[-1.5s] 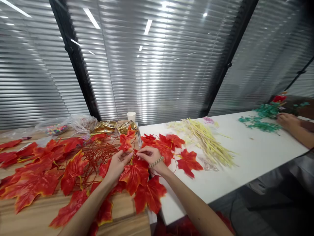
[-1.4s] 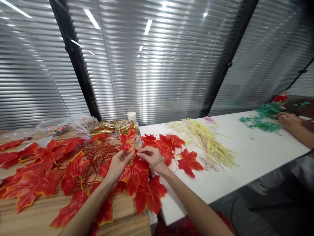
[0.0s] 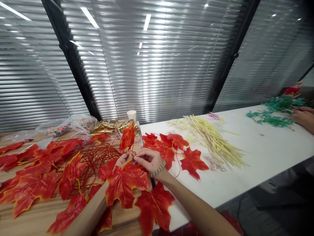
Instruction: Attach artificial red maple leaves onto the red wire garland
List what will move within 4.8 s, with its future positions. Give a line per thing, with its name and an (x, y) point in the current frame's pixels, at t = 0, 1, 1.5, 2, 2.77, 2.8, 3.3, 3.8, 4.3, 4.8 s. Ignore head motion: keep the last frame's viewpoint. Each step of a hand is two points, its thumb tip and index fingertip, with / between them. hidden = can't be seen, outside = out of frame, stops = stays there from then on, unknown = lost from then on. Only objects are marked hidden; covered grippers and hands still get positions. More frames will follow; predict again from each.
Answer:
red wire garland with maple leaves: (157, 164) (158, 159) (160, 159) (161, 158) (162, 157) (162, 157) (164, 155) stops
large red maple leaf: (127, 183) (124, 178) (128, 177) (147, 156) (142, 173) (142, 173) (141, 179) (135, 179) (136, 178) (126, 185)

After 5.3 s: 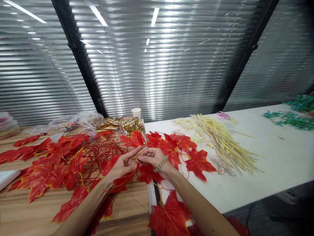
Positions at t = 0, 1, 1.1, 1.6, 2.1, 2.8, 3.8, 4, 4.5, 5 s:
large red maple leaf: (124, 180) (131, 182) (131, 181) (132, 183) (138, 185) (137, 178) (138, 180) (139, 179) (138, 176) (140, 172)
left hand: (139, 167)/(141, 146) (141, 169)/(144, 148) (141, 170)/(144, 149) (139, 171)/(143, 152) (144, 170)/(145, 153) (135, 158)/(139, 158) (135, 158)/(140, 159) (133, 155)/(138, 156) (133, 155)/(137, 155) (130, 151)/(132, 154)
right hand: (139, 158)/(139, 158) (138, 161)/(139, 159) (138, 161)/(139, 159) (136, 163)/(136, 161) (136, 161)/(136, 160) (138, 155)/(138, 157) (137, 159)/(140, 155) (135, 160)/(138, 156) (136, 155)/(139, 155) (142, 148)/(145, 150)

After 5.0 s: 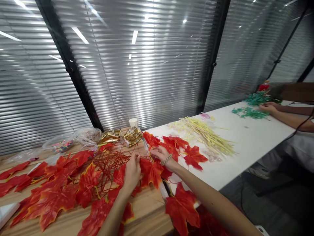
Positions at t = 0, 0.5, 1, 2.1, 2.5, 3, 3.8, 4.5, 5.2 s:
large red maple leaf: (152, 173) (153, 174) (155, 173) (153, 172) (153, 173) (152, 173) (153, 176) (152, 174) (150, 167)
left hand: (139, 156)/(141, 159) (146, 158)/(145, 157) (149, 159)/(148, 157) (147, 158)/(145, 155) (146, 157)/(145, 154) (147, 158)/(146, 154) (148, 158)/(145, 156) (147, 158)/(146, 159) (139, 154)/(139, 153)
right hand: (150, 152)/(151, 153) (149, 154)/(149, 153) (149, 155)/(146, 155) (149, 155)/(146, 155) (149, 155)/(145, 155) (148, 156)/(146, 158) (148, 157)/(146, 158) (148, 158)/(145, 159) (152, 151)/(151, 151)

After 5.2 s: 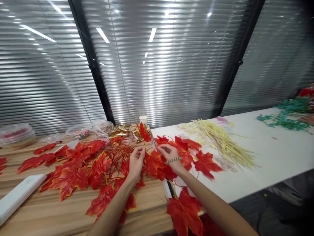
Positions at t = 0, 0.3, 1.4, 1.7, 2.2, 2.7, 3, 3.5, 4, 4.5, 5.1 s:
large red maple leaf: (155, 164) (158, 169) (155, 170) stops
left hand: (146, 149)/(146, 149) (149, 151)/(150, 153) (152, 154)/(152, 154) stops
right hand: (159, 148)/(157, 148) (157, 151)/(155, 151) (155, 155)/(152, 155) (155, 155)/(153, 155) (155, 153)/(155, 156) stops

